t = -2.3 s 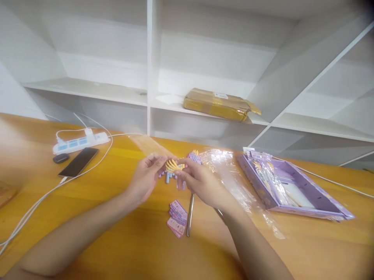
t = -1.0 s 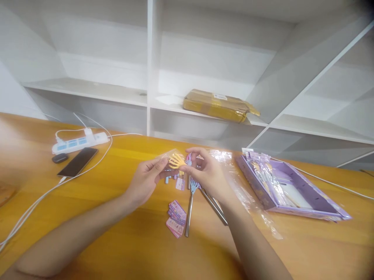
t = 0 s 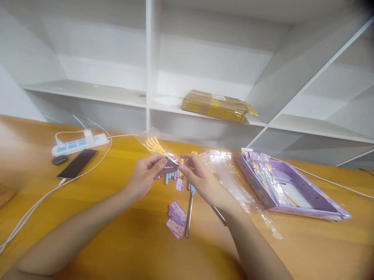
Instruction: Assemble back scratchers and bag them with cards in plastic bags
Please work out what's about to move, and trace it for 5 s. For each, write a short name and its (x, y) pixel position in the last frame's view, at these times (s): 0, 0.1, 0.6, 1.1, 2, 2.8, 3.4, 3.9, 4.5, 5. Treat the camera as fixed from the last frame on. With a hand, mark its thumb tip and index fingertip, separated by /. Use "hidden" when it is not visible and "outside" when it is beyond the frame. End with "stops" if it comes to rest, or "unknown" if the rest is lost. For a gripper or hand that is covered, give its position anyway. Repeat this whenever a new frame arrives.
yellow back scratcher: (177, 163) (175, 164) (164, 159) (146, 147) (152, 144) (158, 145) (166, 157) (169, 243) (162, 247) outside
clear plastic bag: (157, 145) (156, 143) (116, 126) (126, 131) (150, 143) (154, 139) (161, 148) (169, 236) (161, 236) outside
left hand: (167, 160)/(173, 162) (171, 165)/(177, 165) (152, 143)/(160, 146) (161, 150)/(166, 157) (165, 153)/(168, 165) (169, 159)/(168, 166) (183, 191)/(180, 181) outside outside outside
right hand: (179, 165)/(178, 159) (177, 167)/(177, 158) (178, 173)/(181, 180) (174, 169)/(181, 181) (176, 181)/(176, 170) (175, 169)/(178, 173) (178, 180)/(185, 184) outside outside outside

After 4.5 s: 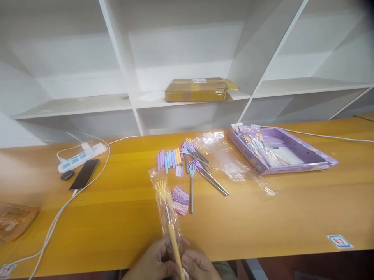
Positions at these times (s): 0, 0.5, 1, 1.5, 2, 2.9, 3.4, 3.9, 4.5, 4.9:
yellow back scratcher: (170, 226) (171, 261) outside (174, 273) (168, 271) (167, 273) (168, 269) (167, 274) (170, 271) (170, 271)
clear plastic bag: (168, 218) (174, 249) (181, 272) (175, 264) (167, 258) (166, 261) (168, 258) (167, 263) stops
small purple printed card: (179, 171) (179, 171) (179, 171) (179, 171) (179, 171) (178, 172) (183, 174) (168, 211) (168, 207) (167, 211)
left hand: (181, 275)/(186, 249) (173, 261)/(180, 262) (174, 213)/(175, 217) (168, 214)/(173, 209) (157, 207)/(161, 209) (158, 210)/(164, 210) (157, 211)/(166, 208) (156, 215)/(165, 208) (152, 216)/(165, 206) (152, 216)/(166, 207)
right hand: (183, 258)/(179, 276) outside outside (194, 240)/(192, 243) (182, 179)/(184, 173) (180, 178)/(181, 170) (188, 172)/(190, 180) (178, 208)/(174, 208) (177, 203)/(175, 204) (176, 206)/(174, 209)

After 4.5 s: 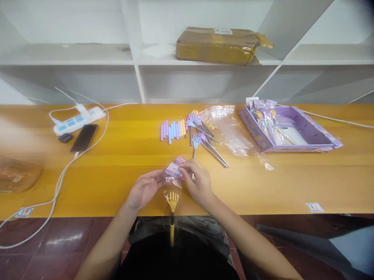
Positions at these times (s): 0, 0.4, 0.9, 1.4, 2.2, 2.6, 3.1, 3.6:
small purple printed card: (173, 170) (172, 174) (173, 181) (172, 185) (174, 183) (175, 185) (174, 187) (177, 186)
left hand: (156, 178)/(169, 171) (156, 178)/(170, 171) (156, 178)/(170, 171) (155, 179)/(172, 171) (169, 186)/(172, 168) (173, 185)/(175, 180) (172, 184)/(172, 183) (174, 188)/(174, 189)
right hand: (181, 168)/(178, 169) (180, 171)/(178, 173) (180, 177)/(173, 175) (177, 189)/(169, 177) (180, 175)/(178, 172) (184, 184)/(179, 182) (183, 189)/(179, 188) (175, 188)/(174, 175)

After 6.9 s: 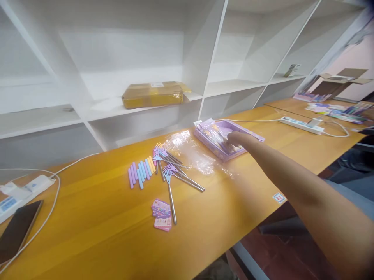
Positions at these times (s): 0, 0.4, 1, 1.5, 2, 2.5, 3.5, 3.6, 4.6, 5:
purple handle grip: (130, 178) (130, 178) (130, 178) (130, 178) (119, 185) (120, 197) (156, 258) (156, 256) (158, 268) outside
purple telescopic back scratcher: (186, 178) (186, 178) (186, 178) (186, 178) (184, 182) (193, 172) (190, 232) (190, 230) (184, 248) (182, 267)
right hand: (223, 133)/(226, 136) (222, 156)/(225, 161) (173, 196)/(185, 198) (179, 176)/(186, 175) (186, 181)/(192, 183) (189, 165)/(198, 174) (200, 219)/(194, 226) (200, 220)/(193, 227) (196, 232)/(194, 227) (185, 248)/(182, 248)

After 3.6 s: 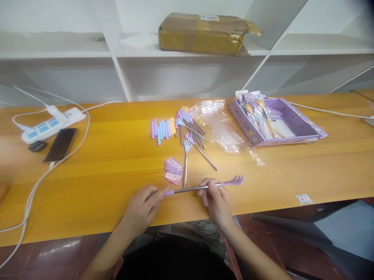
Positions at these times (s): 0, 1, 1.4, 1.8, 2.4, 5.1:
purple handle grip: (163, 194) (163, 201) (163, 209) (162, 212) (152, 210) hidden
purple telescopic back scratcher: (203, 187) (192, 197) (186, 207) (183, 211) (174, 211) (181, 182)
left hand: (158, 199)/(168, 189) (163, 202)/(169, 199) (166, 208)/(169, 206) (165, 208)/(168, 210) (159, 219)/(160, 203) unknown
right hand: (211, 183)/(201, 186) (203, 191)/(201, 186) (189, 198)/(186, 197) (184, 199)/(178, 202) (189, 201)/(179, 198) (267, 173)/(262, 171)

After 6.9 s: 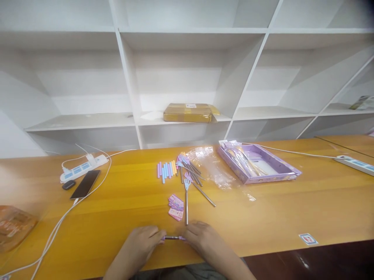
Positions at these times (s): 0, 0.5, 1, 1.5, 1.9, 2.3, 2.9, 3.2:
purple handle grip: (157, 238) (105, 228) (117, 226) (110, 226) (164, 228) (164, 227) (164, 228) (152, 230)
purple telescopic back scratcher: (174, 238) (184, 221) (188, 221) (186, 217) (180, 222) (181, 225) stops
left hand: (162, 236)/(162, 238) (106, 232)/(109, 225) (121, 229)/(119, 226) (108, 230)/(114, 223) (165, 229)/(166, 222) (164, 229)/(167, 224) (160, 229)/(168, 223) (141, 234)/(150, 227)

